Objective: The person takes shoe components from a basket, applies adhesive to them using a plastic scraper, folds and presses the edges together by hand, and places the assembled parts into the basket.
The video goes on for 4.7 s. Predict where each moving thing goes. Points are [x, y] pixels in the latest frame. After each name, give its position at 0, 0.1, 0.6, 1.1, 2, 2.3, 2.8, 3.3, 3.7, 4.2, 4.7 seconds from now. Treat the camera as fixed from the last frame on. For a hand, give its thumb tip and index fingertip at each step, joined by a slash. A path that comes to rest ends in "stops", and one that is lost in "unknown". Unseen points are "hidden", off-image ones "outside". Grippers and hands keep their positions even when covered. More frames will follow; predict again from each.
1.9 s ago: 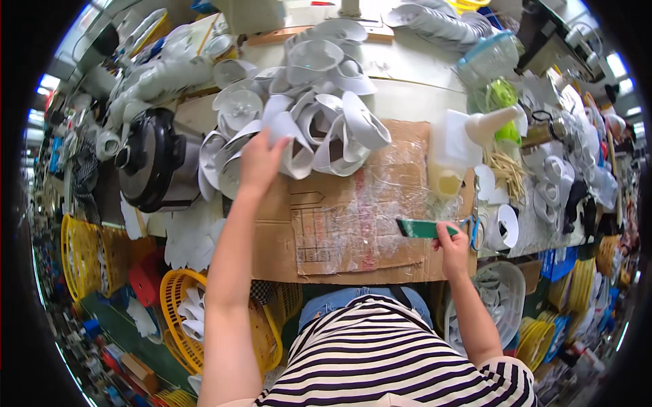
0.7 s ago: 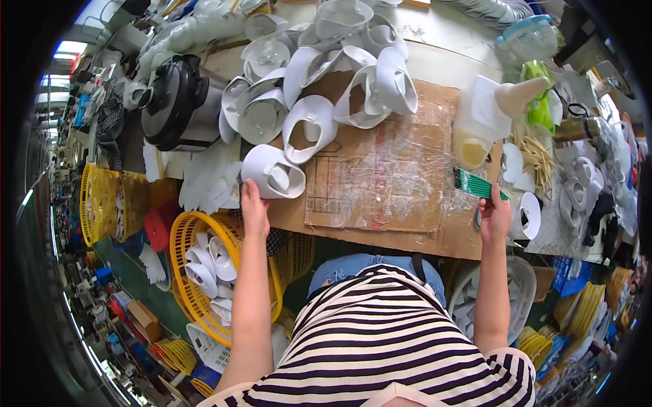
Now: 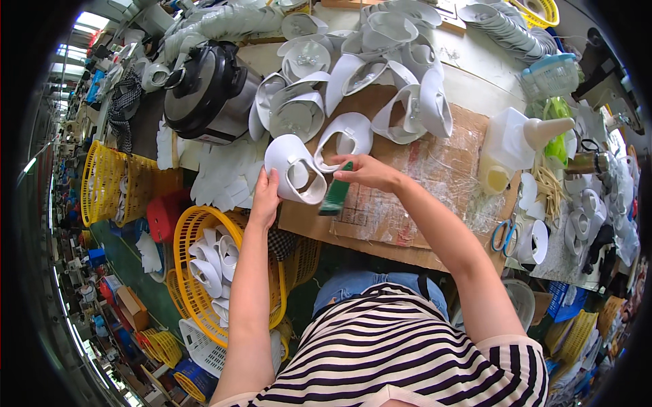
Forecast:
green glue brush: [336, 191] [342, 190] [350, 203] [392, 200] [400, 209] [399, 195] [427, 233] [503, 206] [485, 201] [492, 187] [451, 212]
white shoe upper with tongue: [294, 169] [277, 174] [307, 202] [366, 211] [368, 204] [377, 197] [381, 182] [408, 171] [426, 177] [422, 190] [410, 178]
left hand: [271, 168]/[280, 163] [257, 171]/[263, 164] [280, 189]/[297, 179] [341, 211]/[348, 210] [350, 208]/[359, 190] [328, 187]/[367, 182] [356, 185]/[365, 166] [379, 171]/[393, 158] [396, 180]/[414, 169] [390, 184]/[412, 169] [380, 180]/[392, 168]
right hand: [339, 171]/[334, 169] [337, 173]/[338, 171] [363, 172]/[345, 180] [415, 180]/[399, 183] [422, 205]/[420, 198] [411, 218]/[408, 202] [453, 249]/[450, 239] [517, 205]/[513, 203] [496, 211]/[490, 206] [503, 198]/[501, 187] [462, 244]/[469, 227]

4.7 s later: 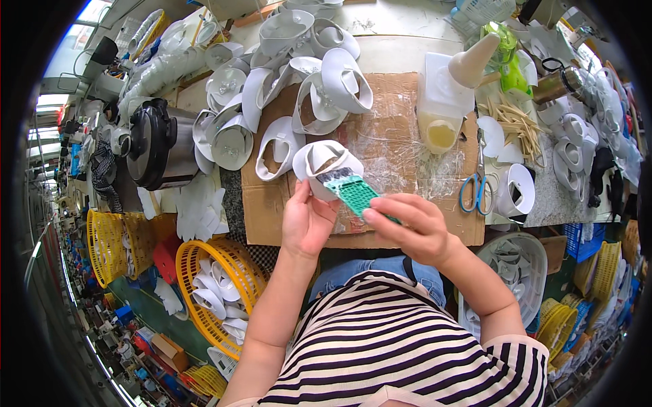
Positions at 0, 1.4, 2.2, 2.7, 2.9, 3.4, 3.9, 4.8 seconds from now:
green glue brush: [356, 193] [388, 183] [389, 151] [399, 160] [319, 194] [276, 223] [274, 215] [326, 206]
white shoe upper with tongue: [327, 168] [334, 163] [328, 191] [233, 188] [234, 195] [255, 222] [256, 221] [261, 218]
left hand: [301, 180]/[310, 164] [309, 167]/[328, 152] [295, 187]/[304, 159] [221, 210]/[215, 195] [232, 217]/[226, 207] [251, 236]/[248, 229] unknown
right hand: [385, 223]/[378, 205] [403, 188]/[406, 182] [424, 139]/[409, 149] [422, 142]/[408, 154] [327, 184]/[324, 186] [279, 222]/[272, 217] [277, 220]/[272, 215] [335, 228]/[318, 210]

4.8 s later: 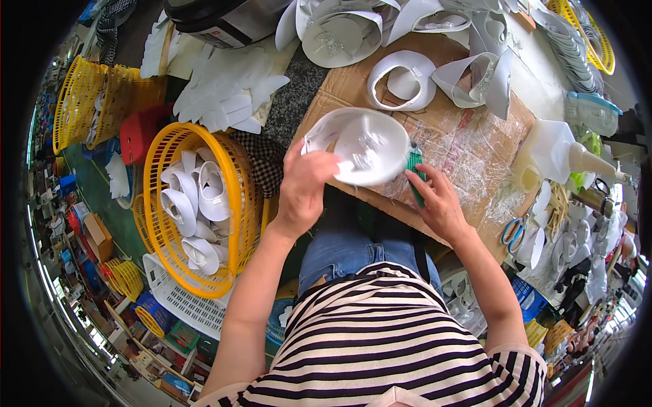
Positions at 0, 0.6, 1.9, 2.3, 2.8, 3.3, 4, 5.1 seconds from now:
white shoe upper with tongue: [358, 147] [391, 216] [378, 216] [378, 215] [376, 212] [368, 219] [382, 219] [418, 105]
left hand: [321, 169]/[330, 164] [357, 231]/[369, 234] [365, 235]/[369, 237] [365, 232]/[368, 236] [358, 225]/[367, 230] [346, 218]/[353, 217] [357, 219]/[370, 223] [378, 113]/[389, 95]
right hand: [414, 198]/[413, 173] [388, 178]/[385, 169] [388, 192]/[391, 190] [387, 190]/[389, 187] [388, 193]/[390, 190] [387, 216]/[386, 201] [405, 217]/[409, 206] [464, 189]/[464, 182]

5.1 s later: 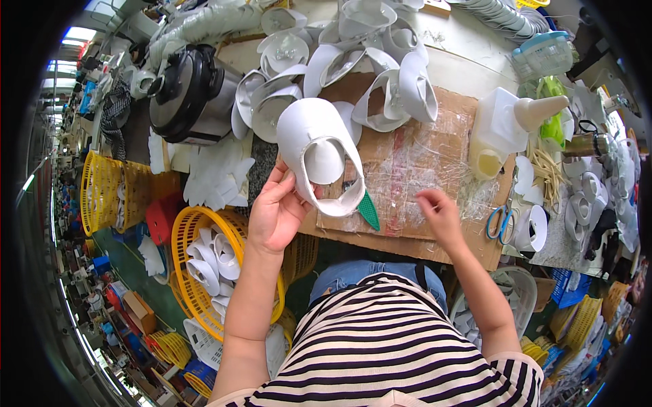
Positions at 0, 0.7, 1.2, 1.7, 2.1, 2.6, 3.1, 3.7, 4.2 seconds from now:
green glue brush: [367, 209] [360, 200] [394, 182] [450, 206] [457, 198] [460, 200] [517, 247] [541, 272] hidden
white shoe upper with tongue: [320, 155] [348, 125] [419, 91] [468, 48] [460, 64] [464, 72] stops
white ring-shaped shoe upper: [531, 228] [531, 228] [531, 228] [531, 228] [531, 228] [531, 228] [531, 228] [548, 231] [468, 175]
left hand: [288, 174]/[295, 157] [312, 154]/[316, 132] [370, 110]/[377, 87] [445, 48]/[447, 42] [438, 59]/[437, 59] [440, 61]/[439, 58] [432, 55]/[434, 49] [462, 98]/[467, 93] [464, 225]/[457, 201]
right hand: [418, 201]/[417, 195] [374, 219]/[376, 212] [409, 187]/[412, 186] [463, 210]/[462, 212] [470, 205]/[467, 207] [474, 198]/[471, 199] [538, 243]/[531, 242] [544, 254]/[548, 250] [472, 262]/[476, 249]

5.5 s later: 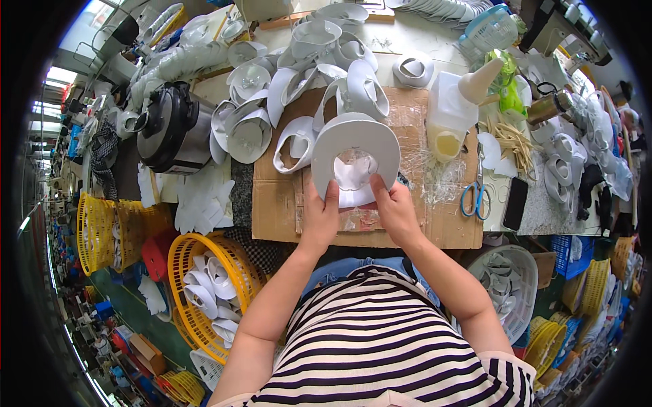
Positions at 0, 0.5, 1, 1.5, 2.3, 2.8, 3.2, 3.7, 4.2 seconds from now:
white ring-shaped shoe upper: [356, 160] [351, 158] [354, 159] [333, 181] [381, 170] [365, 167] [360, 170] [344, 184] [308, 170]
left hand: [333, 182]/[334, 175] [322, 165]/[331, 163] [315, 165]/[332, 157] [309, 167]/[321, 161] [338, 192]/[344, 180] [326, 188]/[331, 178] [314, 190]/[323, 182] [310, 185]/[329, 165] [309, 190]/[312, 159]
right hand: [371, 179]/[360, 185] [378, 166]/[362, 169] [385, 163]/[370, 160] [354, 193]/[356, 169] [424, 162]/[413, 160] [415, 168]/[402, 161] [404, 168]/[390, 163] [381, 179]/[368, 178] [336, 211]/[344, 194]

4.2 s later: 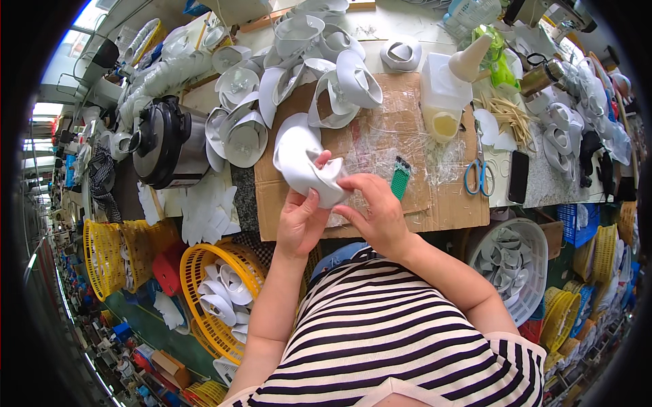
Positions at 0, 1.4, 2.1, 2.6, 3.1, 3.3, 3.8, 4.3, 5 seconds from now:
green glue brush: [399, 180] [399, 179] [428, 156] [470, 141] [401, 143] [394, 137] [379, 171] [410, 157] [467, 141]
white ring-shaped shoe upper: [309, 168] [319, 183] [349, 180] [355, 170] [364, 168] [364, 166] [346, 151] [341, 149] [362, 167]
left hand: [312, 188]/[311, 157] [301, 196]/[313, 192] [327, 189]/[335, 178] [333, 178]/[341, 166] [348, 176]/[355, 163] [339, 172]/[355, 162] [320, 160]/[337, 144] [325, 160]/[330, 138] [323, 176]/[343, 153]
right hand: [342, 206]/[348, 188] [396, 207]/[384, 194] [428, 161]/[430, 151] [483, 132]/[480, 136] [422, 135]/[410, 137] [408, 142]/[403, 138] [393, 213]/[390, 194] [436, 154]/[421, 155] [478, 135]/[474, 139]

